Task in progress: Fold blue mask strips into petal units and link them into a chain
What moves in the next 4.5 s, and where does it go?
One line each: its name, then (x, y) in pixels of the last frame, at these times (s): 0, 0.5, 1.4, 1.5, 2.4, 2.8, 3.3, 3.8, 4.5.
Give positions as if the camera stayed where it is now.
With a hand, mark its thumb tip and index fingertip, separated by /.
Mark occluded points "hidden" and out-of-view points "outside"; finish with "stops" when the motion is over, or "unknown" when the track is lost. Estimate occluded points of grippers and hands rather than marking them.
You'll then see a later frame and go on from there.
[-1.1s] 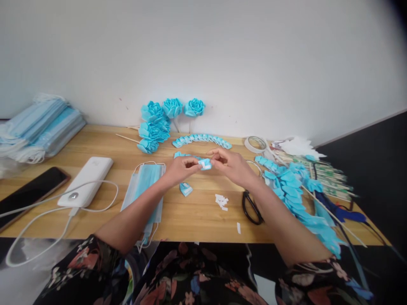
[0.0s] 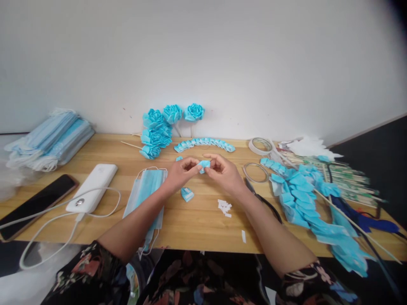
folded blue petal: (205, 164) (205, 166) (203, 160) (202, 161) (200, 166) (201, 165) (200, 157) (202, 157) (202, 168)
white tape backing strip: hidden hidden hidden hidden hidden hidden (217, 156) (199, 186) (199, 186)
left hand: (202, 167)/(199, 168) (204, 169)/(200, 173) (200, 165)/(200, 168) (202, 167)/(201, 169) (199, 169)/(202, 172) (199, 168)/(202, 172) (195, 161)/(197, 167) (199, 163)/(199, 169) (200, 165)/(201, 167)
right hand: (205, 169)/(202, 157) (205, 167)/(203, 155) (206, 168)/(204, 171) (205, 168)/(204, 171) (205, 169)/(202, 169) (206, 169)/(203, 169) (223, 156)/(217, 158) (209, 168)/(204, 162) (207, 171)/(207, 174)

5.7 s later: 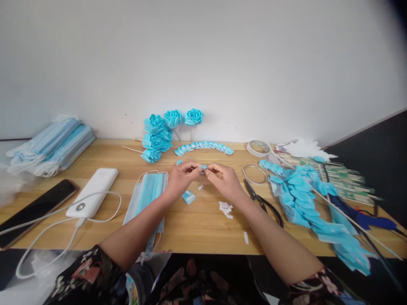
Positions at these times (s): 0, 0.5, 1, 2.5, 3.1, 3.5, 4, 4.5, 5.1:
left hand: (202, 168)/(202, 170) (199, 165)/(199, 170) (196, 162)/(196, 168) (200, 167)/(200, 170) (202, 168)/(203, 171) (202, 168)/(203, 170) (201, 166)/(200, 170) (203, 167)/(202, 173) (203, 170)/(202, 175)
right hand: (207, 171)/(206, 176) (211, 168)/(207, 173) (210, 170)/(204, 172) (208, 169)/(206, 173) (207, 169)/(207, 172) (207, 170)/(207, 173) (210, 170)/(205, 174) (207, 172)/(204, 162) (206, 173)/(202, 164)

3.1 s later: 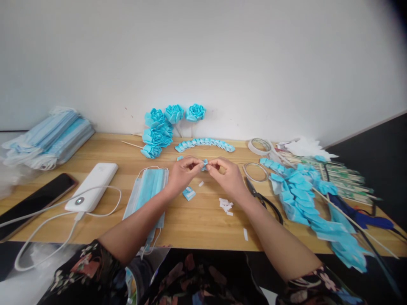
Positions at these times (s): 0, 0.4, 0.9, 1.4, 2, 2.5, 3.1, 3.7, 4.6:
right hand: (208, 166)/(208, 169) (209, 167)/(208, 170) (211, 166)/(206, 170) (209, 168)/(205, 158) (208, 170)/(204, 160) (212, 165)/(210, 165) (207, 167)/(210, 171) stops

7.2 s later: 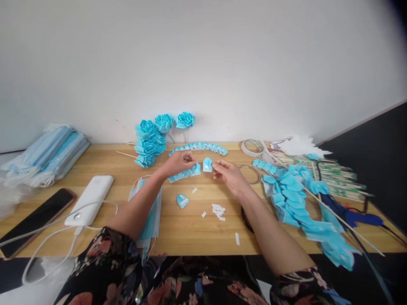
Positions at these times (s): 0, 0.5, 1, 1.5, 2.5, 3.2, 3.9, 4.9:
short chain of blue petals: (185, 173) (189, 172) (190, 172) (190, 172) (191, 172) (200, 162) (197, 166) (196, 168)
left hand: (195, 164)/(193, 164) (197, 162)/(198, 162) (198, 162)/(201, 160) (201, 163)/(203, 160) (200, 162)/(203, 157) (198, 155)/(200, 149) (218, 215)/(223, 217) (215, 225)/(220, 221)
right hand: (212, 164)/(211, 168) (207, 167)/(207, 170) (207, 167)/(208, 170) (206, 167)/(208, 171) (202, 171)/(203, 174) (209, 165)/(210, 169) (211, 170)/(214, 173) (218, 174)/(209, 170)

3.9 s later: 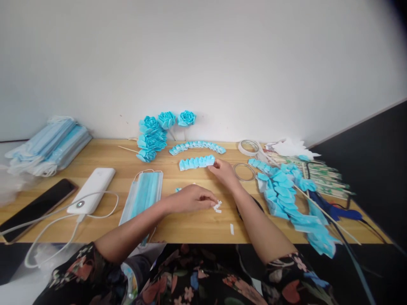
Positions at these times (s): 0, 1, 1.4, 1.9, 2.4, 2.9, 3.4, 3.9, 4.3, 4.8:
left hand: (216, 205)/(220, 208) (212, 213)/(217, 211) (206, 179)/(205, 182) (209, 177)/(209, 178) (209, 181)/(208, 181) (209, 180)/(208, 180) (210, 178)/(207, 180) (210, 178)/(209, 178) (211, 180)/(209, 180) (207, 169)/(212, 170)
right hand: (209, 166)/(212, 170) (216, 170)/(207, 167) (215, 174)/(208, 171) (220, 172)/(210, 171) (216, 162)/(206, 165) (213, 162)/(206, 166) (212, 162)/(206, 166) (212, 163)/(208, 167) (213, 163)/(208, 167) (232, 128)/(228, 125)

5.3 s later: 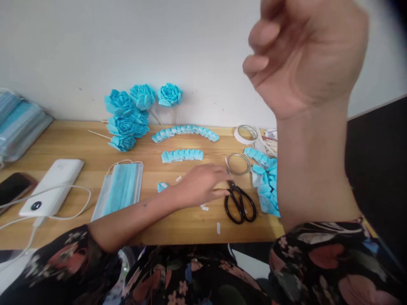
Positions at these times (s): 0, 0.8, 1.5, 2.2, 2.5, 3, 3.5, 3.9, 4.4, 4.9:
folded blue petal: (162, 187) (162, 187) (166, 186) (155, 185) (159, 188) (187, 189) (197, 181) (187, 167) (181, 160) (177, 160)
left hand: (231, 193)/(235, 182) (181, 269)/(194, 270) (157, 238)/(166, 235) (142, 236)/(148, 238) (144, 234)/(151, 236) (155, 222)/(163, 216) (201, 193)/(198, 191) (184, 173)/(179, 177) (180, 167)/(176, 170) (176, 165)/(173, 168)
right hand: outside (235, 237)/(226, 233) (168, 187)/(167, 187) (150, 184)/(145, 173) (156, 187)/(150, 175) (187, 191)/(182, 175) (199, 184)/(194, 169) (192, 167)/(186, 157) (188, 157)/(185, 148) (186, 164)/(183, 162)

